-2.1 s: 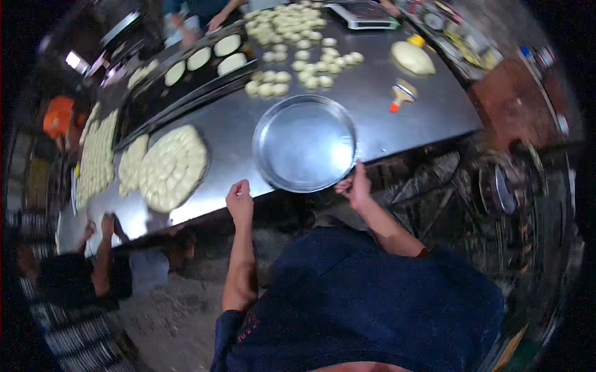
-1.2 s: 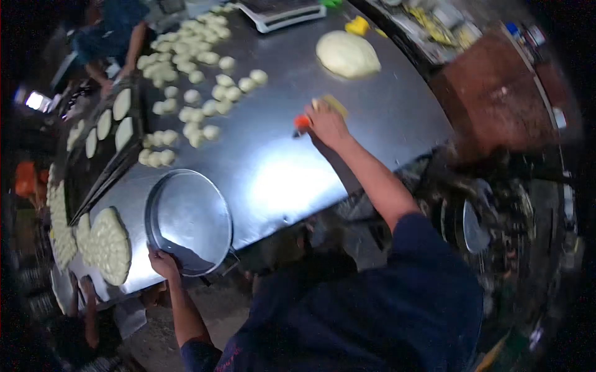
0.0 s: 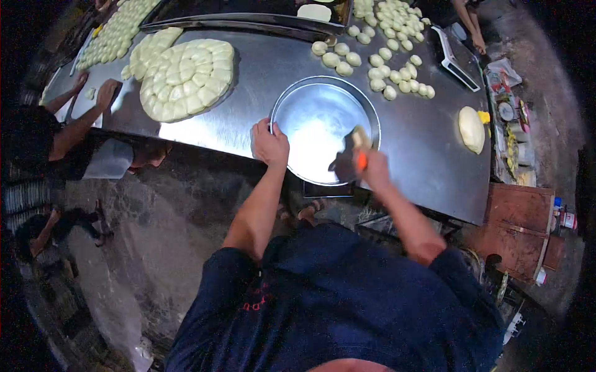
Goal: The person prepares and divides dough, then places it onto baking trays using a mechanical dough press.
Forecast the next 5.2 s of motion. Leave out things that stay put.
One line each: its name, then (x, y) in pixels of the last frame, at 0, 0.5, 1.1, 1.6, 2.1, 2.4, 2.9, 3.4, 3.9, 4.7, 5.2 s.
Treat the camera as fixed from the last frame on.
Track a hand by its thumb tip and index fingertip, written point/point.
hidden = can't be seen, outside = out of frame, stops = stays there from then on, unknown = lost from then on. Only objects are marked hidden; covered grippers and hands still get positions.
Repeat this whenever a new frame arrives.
round metal pan with handle: (325, 130) (323, 128) (287, 106) (297, 108) stops
brush with orange-tipped handle: (359, 149) (365, 108) (471, 195) (466, 184) stops
large round of dough: (471, 129) (471, 129) (471, 129) (472, 128) (478, 126) (474, 146) (408, 161) (398, 147) (404, 156) (420, 190) (369, 140)
left hand: (274, 126)/(268, 122) (279, 121)/(269, 123) (242, 112)/(228, 116) (296, 246)/(288, 251) (343, 203)/(338, 202) (461, 158)/(448, 140) (408, 158)/(406, 138) (402, 133)/(396, 113) (410, 136)/(391, 125) (416, 177)/(392, 157) (342, 142)/(337, 131)
right hand: (353, 156)/(352, 152) (353, 111)/(354, 113) (466, 195)/(472, 190) (479, 140)/(477, 141) (492, 134)/(486, 126) (510, 152)/(502, 132) (413, 147)/(417, 130) (408, 128)/(410, 109) (421, 170)/(415, 155) (452, 120)/(434, 95) (395, 135)/(387, 117)

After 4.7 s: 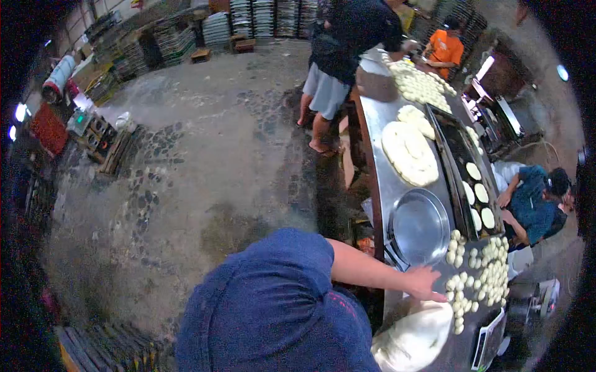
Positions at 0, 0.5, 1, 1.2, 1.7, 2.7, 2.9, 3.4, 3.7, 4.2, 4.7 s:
large round of dough: (414, 337) (430, 281) (451, 234) (429, 226) (422, 237) (430, 249) (435, 244) (431, 237) (421, 232) (423, 231) (416, 237)
handful of small dough balls: (452, 251) (452, 251) (452, 251) (452, 251) (452, 251) (463, 249) (485, 278) (447, 243) hidden hidden hidden
left hand: (444, 303)/(441, 287) (448, 240)/(444, 242) (415, 169)/(414, 170) (423, 208)/(428, 201) (424, 237)/(424, 228) (423, 235)/(433, 224) (426, 237)/(436, 225) (426, 233)/(436, 221) (424, 224)/(428, 216) (420, 229)/(426, 211) (413, 228)/(412, 223)
right hand: (485, 295)/(486, 283) (441, 295)/(445, 287) (449, 235)/(455, 221) (410, 223)/(418, 211) (435, 231)/(441, 223) (460, 245)/(461, 246) (483, 275)/(487, 279) (449, 250)/(454, 245) (431, 235)/(438, 226) (421, 240)/(431, 232) (423, 269)/(427, 281)

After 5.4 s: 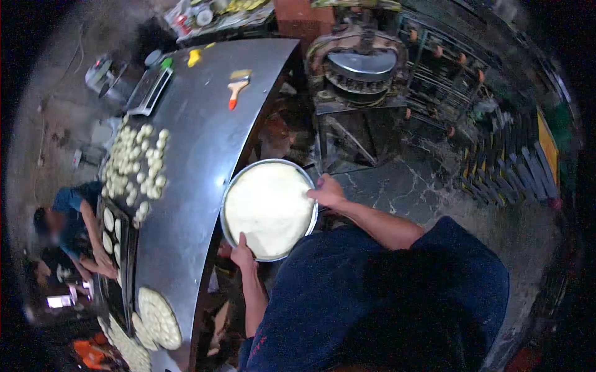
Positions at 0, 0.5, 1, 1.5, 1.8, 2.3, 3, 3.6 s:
round metal pan with handle: (269, 210) (356, 128) (358, 88) (355, 83) stops
large round of dough: (268, 210) (358, 124) hidden hidden hidden hidden hidden hidden
long metal dough press lever: hidden outside outside outside outside (406, 7) outside (379, 79)
left hand: (243, 233)/(244, 238) (327, 125)/(321, 134) (340, 15)/(320, 9) (340, 12)/(323, 9) (343, 16)/(327, 12) (431, 25)/(426, 27) (346, 3)/(329, 11) (325, 10)/(315, 15)
right hand: (306, 196)/(319, 185) (395, 135)/(402, 138) (373, 111)/(375, 114) unknown

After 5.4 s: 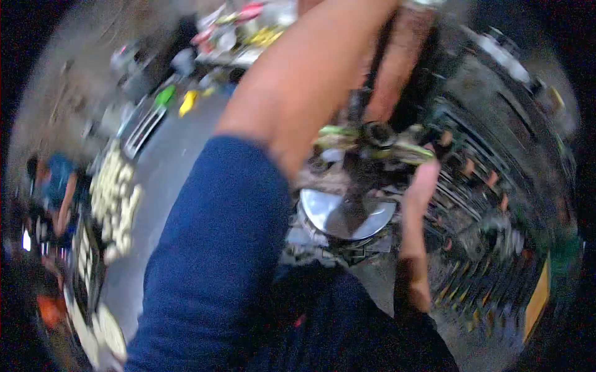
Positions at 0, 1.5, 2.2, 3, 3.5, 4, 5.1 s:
round metal pan with handle: hidden (240, 327) (156, 365) (136, 321) (134, 329) (119, 296) (356, 300)
large round of dough: hidden (255, 301) (160, 340) hidden hidden (153, 308) (153, 308)
long metal dough press lever: (374, 56) (359, 72) stops
left hand: outside (224, 324)/(229, 325) (165, 366)/(169, 351) (152, 351)/(149, 335) (148, 346)/(149, 333) (173, 366)/(178, 358) (247, 362)/(251, 362)
right hand: (424, 163)/(425, 149) (283, 310)/(286, 310) (156, 356)/(161, 350) (168, 330)/(168, 330) (157, 342)/(154, 339) (130, 284)/(132, 277) (381, 300)/(382, 302)

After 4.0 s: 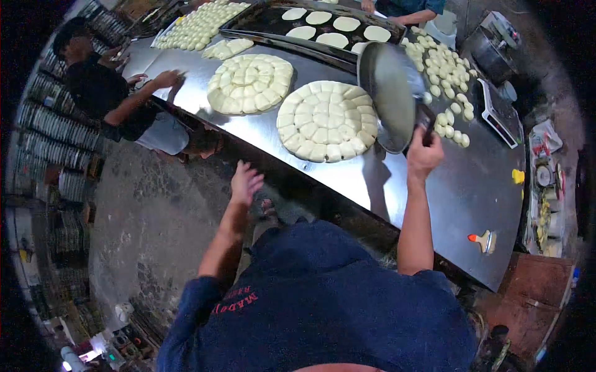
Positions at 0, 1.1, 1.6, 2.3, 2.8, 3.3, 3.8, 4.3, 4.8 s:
round metal pan with handle: (389, 96) (384, 358) (413, 359) hidden hidden hidden hidden hidden hidden
small dough ball: hidden hidden hidden hidden (367, 153) (389, 182) (439, 171) (456, 212) (436, 228)
small dough ball: hidden hidden hidden hidden hidden hidden (411, 141) (390, 154) (369, 185)
left hand: (240, 160)/(251, 165) (267, 258)/(266, 260) (382, 315)/(383, 306) (234, 298)/(234, 302) (312, 211)/(312, 206) (365, 164)/(370, 146) (419, 124)/(414, 133) (398, 164)/(397, 160) (377, 189)/(377, 185)
right hand: (419, 125)/(423, 128) outside outside (410, 301)/(406, 303) (363, 148)/(367, 151) (386, 176)/(393, 172) (442, 182)/(442, 170) (449, 207)/(450, 206) (431, 221)/(434, 223)

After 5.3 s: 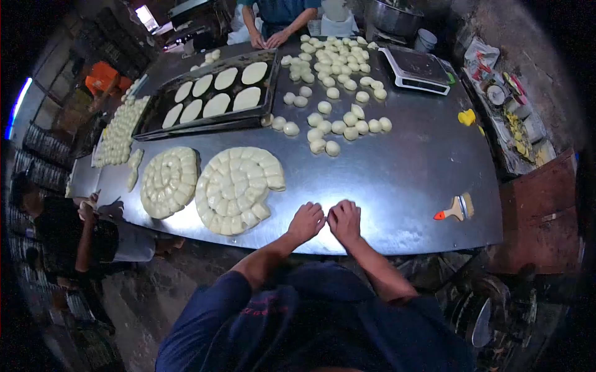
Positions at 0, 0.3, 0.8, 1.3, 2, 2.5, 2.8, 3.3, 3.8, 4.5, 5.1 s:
small dough ball: (343, 215) (361, 233) (381, 109) hidden hidden hidden hidden hidden hidden hidden hidden
small dough ball: (310, 217) (297, 237) (299, 229) (310, 84) hidden hidden hidden hidden hidden hidden hidden
small dough ball: hidden hidden hidden hidden (265, 183) (328, 210) (381, 240) (347, 215) (355, 206) (343, 142) hidden
small dough ball: hidden hidden hidden hidden hidden (307, 201) (284, 236) (307, 217) (288, 209) (289, 235) (272, 129)
left hand: (322, 217)/(319, 216) (308, 237)/(306, 234) (303, 236)/(301, 222) (253, 199)/(247, 189) (271, 200)/(275, 190) (311, 184)/(313, 198) (307, 236)/(294, 229) (321, 218)/(316, 216) (302, 211)/(297, 212) (299, 242)/(300, 230) (247, 215)/(230, 195)
right hand: (335, 212)/(337, 213) (352, 239)/(351, 236) (382, 110)/(387, 102) (306, 89)/(310, 78) (263, 189)/(269, 180) (333, 215)/(324, 199) (374, 236)/(374, 236) (338, 210)/(340, 208) (349, 203)/(350, 203) (343, 149)/(347, 134) (267, 138)/(273, 122)

